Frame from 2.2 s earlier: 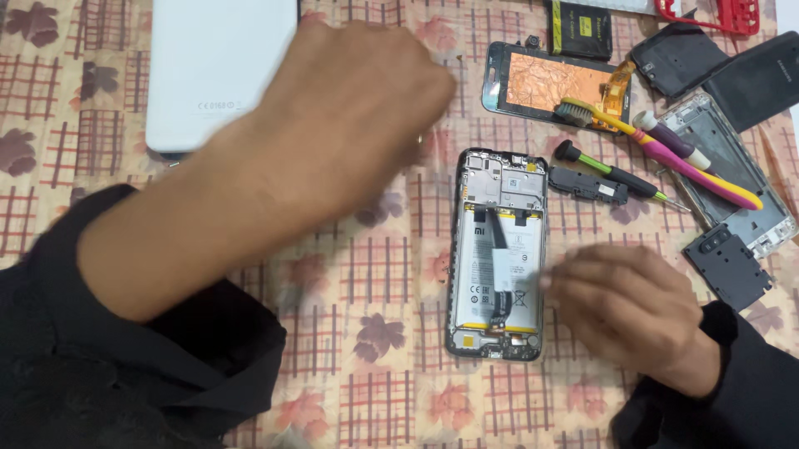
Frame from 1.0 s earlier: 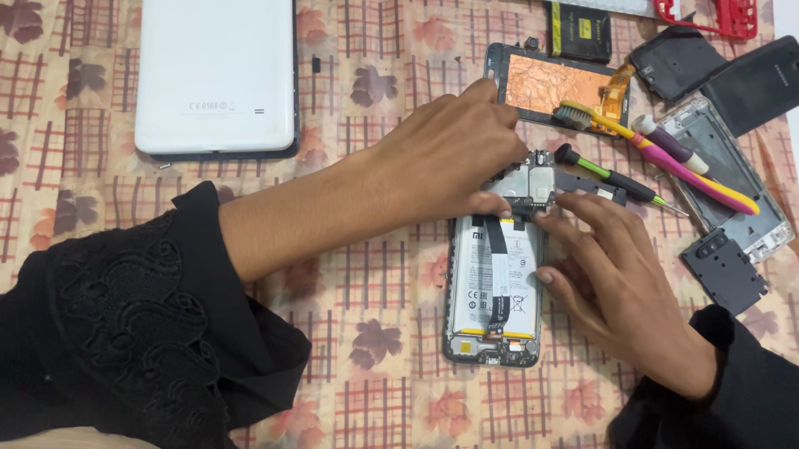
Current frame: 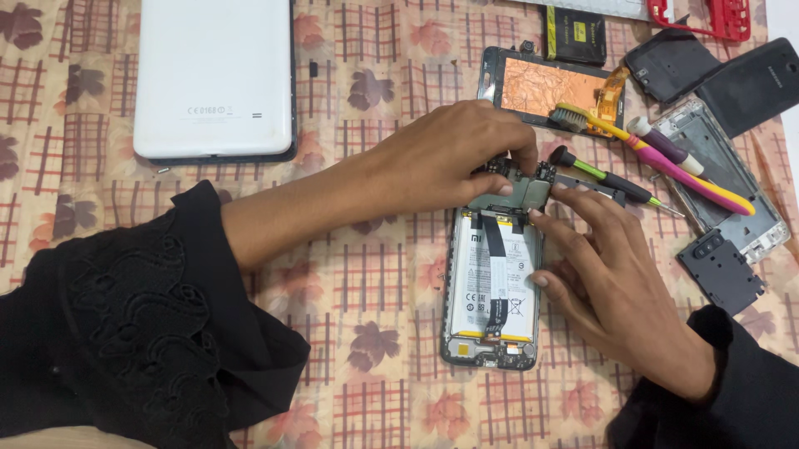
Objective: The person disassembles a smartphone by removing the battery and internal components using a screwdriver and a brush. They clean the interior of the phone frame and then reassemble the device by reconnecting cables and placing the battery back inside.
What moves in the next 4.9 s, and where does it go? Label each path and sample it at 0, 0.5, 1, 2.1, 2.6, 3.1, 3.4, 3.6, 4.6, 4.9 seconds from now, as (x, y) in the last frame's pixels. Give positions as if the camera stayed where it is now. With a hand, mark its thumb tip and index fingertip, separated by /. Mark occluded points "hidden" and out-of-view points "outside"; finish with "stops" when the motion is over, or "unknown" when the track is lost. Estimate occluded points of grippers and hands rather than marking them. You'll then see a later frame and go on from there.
left hand: (510, 197)/(516, 172) (506, 201)/(512, 177) (506, 201)/(512, 179) (503, 210)/(500, 180) (509, 206)/(510, 174) (501, 232)/(512, 169) (506, 218)/(497, 183) (503, 211)/(496, 181) (510, 222)/(504, 189) (499, 212)/(493, 191)
right hand: (534, 279)/(537, 216) (547, 266)/(540, 216) (542, 269)/(538, 215) (559, 256)/(536, 219) (548, 272)/(538, 222) (544, 316)/(517, 268) (537, 337)/(505, 286) (538, 322)/(511, 279) (532, 327)/(515, 278) (534, 330)/(513, 277)

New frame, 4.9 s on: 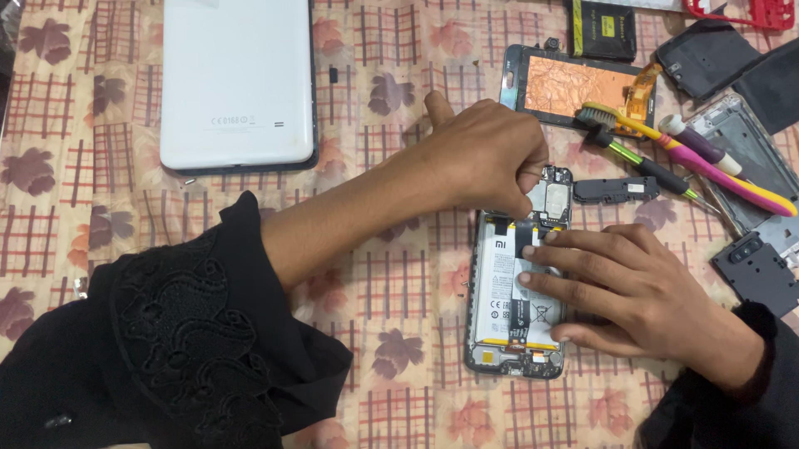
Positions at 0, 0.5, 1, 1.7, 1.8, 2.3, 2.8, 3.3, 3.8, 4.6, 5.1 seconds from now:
phone motherboard with metal shields: (541, 196) (542, 195) (544, 194) (539, 192) (539, 191) (525, 176) (510, 161) stops
black speaker module cover: (615, 190) (615, 190) (601, 191) (590, 260) (592, 262) (593, 243) (522, 299) (490, 310) (488, 321) (516, 316) (515, 314)
green and black screwdriver: (653, 168) (653, 168) (653, 168) (653, 168) (653, 168) (653, 168) (653, 168) (653, 168) (653, 168) (653, 168) (599, 130)
left hand: (515, 211)/(508, 189) (515, 217)/(514, 192) (530, 207)/(508, 189) (522, 210)/(510, 182) (523, 211)/(512, 183) (498, 220)/(544, 182) (475, 383)/(466, 371) (477, 380)/(481, 381) (495, 365)/(498, 361) (473, 339)/(485, 327) (478, 362)/(487, 325)
right hand: (552, 331)/(529, 277) (551, 331)/(528, 278) (634, 199)/(634, 182) (613, 258)/(593, 252) (574, 291)/(587, 260) (584, 271)/(588, 211) (541, 314)/(543, 289) (521, 342)/(508, 318) (537, 354)/(516, 337) (594, 239)/(572, 233) (628, 179)/(627, 133)

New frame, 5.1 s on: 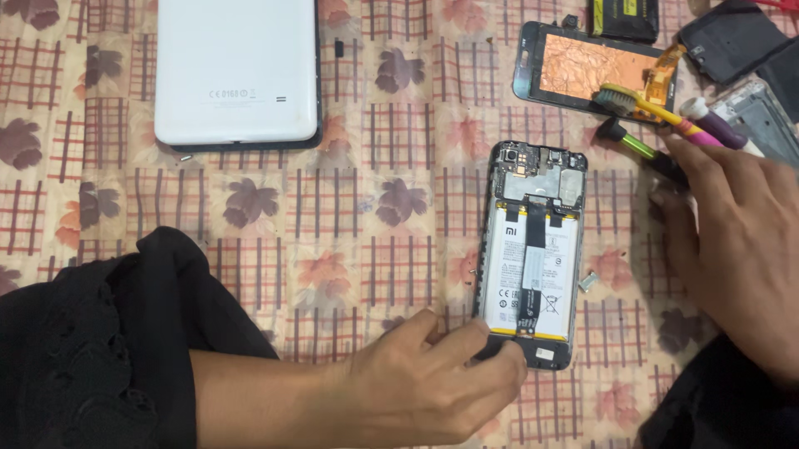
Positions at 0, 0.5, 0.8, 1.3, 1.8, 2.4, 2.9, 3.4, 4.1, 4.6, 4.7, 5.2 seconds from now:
black speaker module cover: (531, 353) (531, 353) (533, 353) (548, 354) (547, 353) (548, 359) (542, 354) (542, 351) (542, 348) (544, 349) (544, 352) (548, 360)
green and black screwdriver: (658, 160) (657, 214) (696, 275) (681, 322) (678, 326) (671, 346) (674, 373) (664, 392) (667, 412) (660, 422) (663, 405) (696, 358)
left hand: (486, 399)/(498, 358) (486, 383)/(509, 352) (488, 379)/(504, 352) (494, 380)/(515, 351) (501, 369)/(506, 348) (502, 369)/(508, 360) (494, 372)/(494, 358) (495, 376)/(494, 359) (501, 373)/(497, 358) (502, 372)/(499, 358) (501, 372)/(498, 358) (507, 377)/(508, 361)
right hand: (669, 194)/(675, 141) (661, 238)/(735, 185) (672, 293)/(685, 256) (666, 327)/(719, 288) (669, 332)/(778, 330) (655, 353)/(745, 340) (642, 366)/(661, 350) (600, 379)/(600, 359) (605, 404)/(612, 394) (589, 387)/(598, 378) (601, 395)/(608, 382) (638, 349)/(651, 332)

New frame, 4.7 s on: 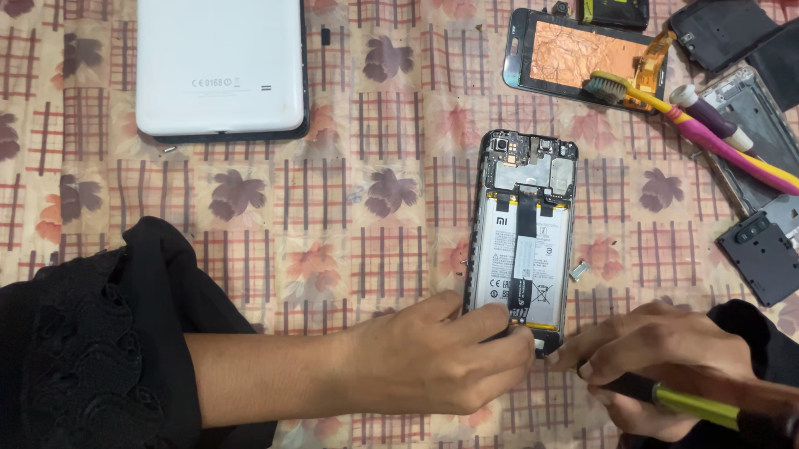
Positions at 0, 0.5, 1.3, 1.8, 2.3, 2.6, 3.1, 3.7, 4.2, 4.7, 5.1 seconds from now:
black speaker module cover: (539, 342) (543, 350) (510, 338) stops
green and black screwdriver: (659, 394) (693, 347) (671, 337) (676, 331) (706, 380) (704, 387) (690, 418) (672, 392) (646, 379) (625, 363) (630, 377)
left hand: (497, 362)/(494, 348) (502, 368)/(503, 351) (417, 255)/(435, 255) (471, 293)/(471, 292) (513, 334)/(486, 330) (510, 343)/(483, 335) (498, 339)/(503, 332) (513, 318)/(522, 306) (519, 323)/(525, 307) (491, 287)/(502, 285) (459, 263)/(455, 242)
right hand: (597, 385)/(604, 372) (634, 338)/(647, 322) (619, 349)/(617, 315) (609, 339)/(614, 307) (626, 374)/(648, 351) (632, 385)/(647, 360) (619, 395)/(634, 384) (594, 376)/(609, 366) (715, 393)/(600, 373) (691, 380)/(565, 347) (707, 405)/(570, 358)

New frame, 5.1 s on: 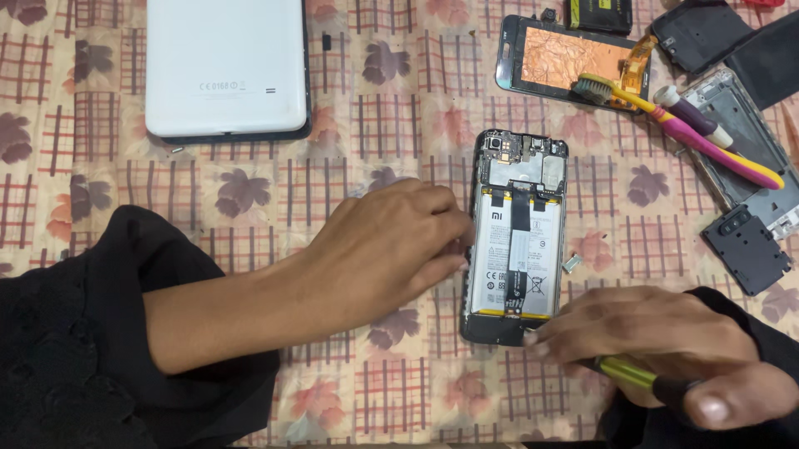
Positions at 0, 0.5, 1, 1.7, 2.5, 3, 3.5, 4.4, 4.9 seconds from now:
green and black screwdriver: (622, 369) (623, 339) (618, 360) (627, 370) (667, 367) (671, 379) (675, 386) (678, 379) (686, 387)
left hand: (455, 261)/(450, 240) (449, 275)/(440, 255) (481, 284)/(479, 280) (490, 292)/(503, 275) (494, 307)/(526, 269) (494, 309)/(526, 271) (504, 303)/(527, 261) (498, 344)/(508, 315) (498, 343)/(503, 321)
right hand: (695, 393)/(564, 352) (658, 353)/(583, 324) (640, 396)/(571, 344) (702, 403)/(581, 357) (659, 391)/(638, 346) (633, 392)/(629, 350) (608, 378)/(630, 368) (618, 371)/(649, 354) (620, 383)/(651, 364)

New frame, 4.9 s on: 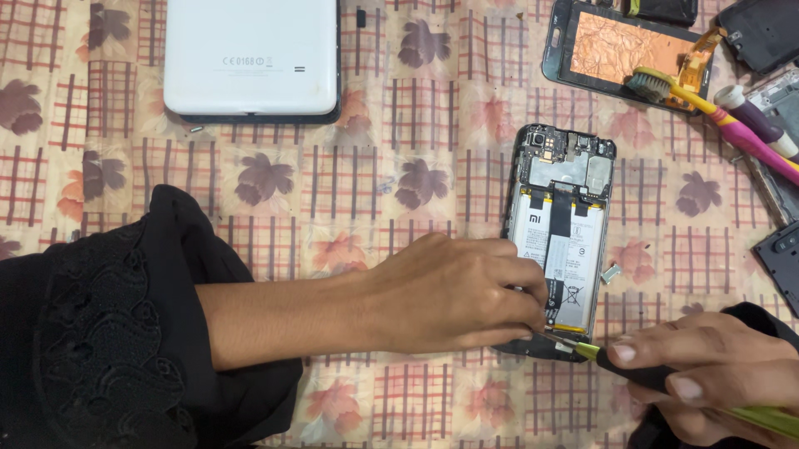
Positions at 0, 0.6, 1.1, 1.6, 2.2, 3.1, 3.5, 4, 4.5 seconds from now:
green and black screwdriver: (712, 399) (669, 400) (692, 408) (657, 399) (645, 373) (637, 380) (633, 387) (643, 360) (712, 362)
left hand: (519, 343)/(525, 321) (522, 341)/(526, 321) (540, 344)/(531, 319) (531, 272)/(535, 259) (469, 260)/(511, 190) (486, 246)/(494, 228) (475, 248)/(477, 224) (484, 261)/(480, 221) (528, 278)/(517, 265)
right hand: (639, 391)/(676, 374) (652, 411)/(679, 406) (649, 388)/(673, 381) (601, 400)/(619, 355) (618, 388)/(617, 363) (601, 367)/(601, 330) (637, 375)/(599, 350) (599, 355)/(595, 335) (688, 351)/(651, 320)

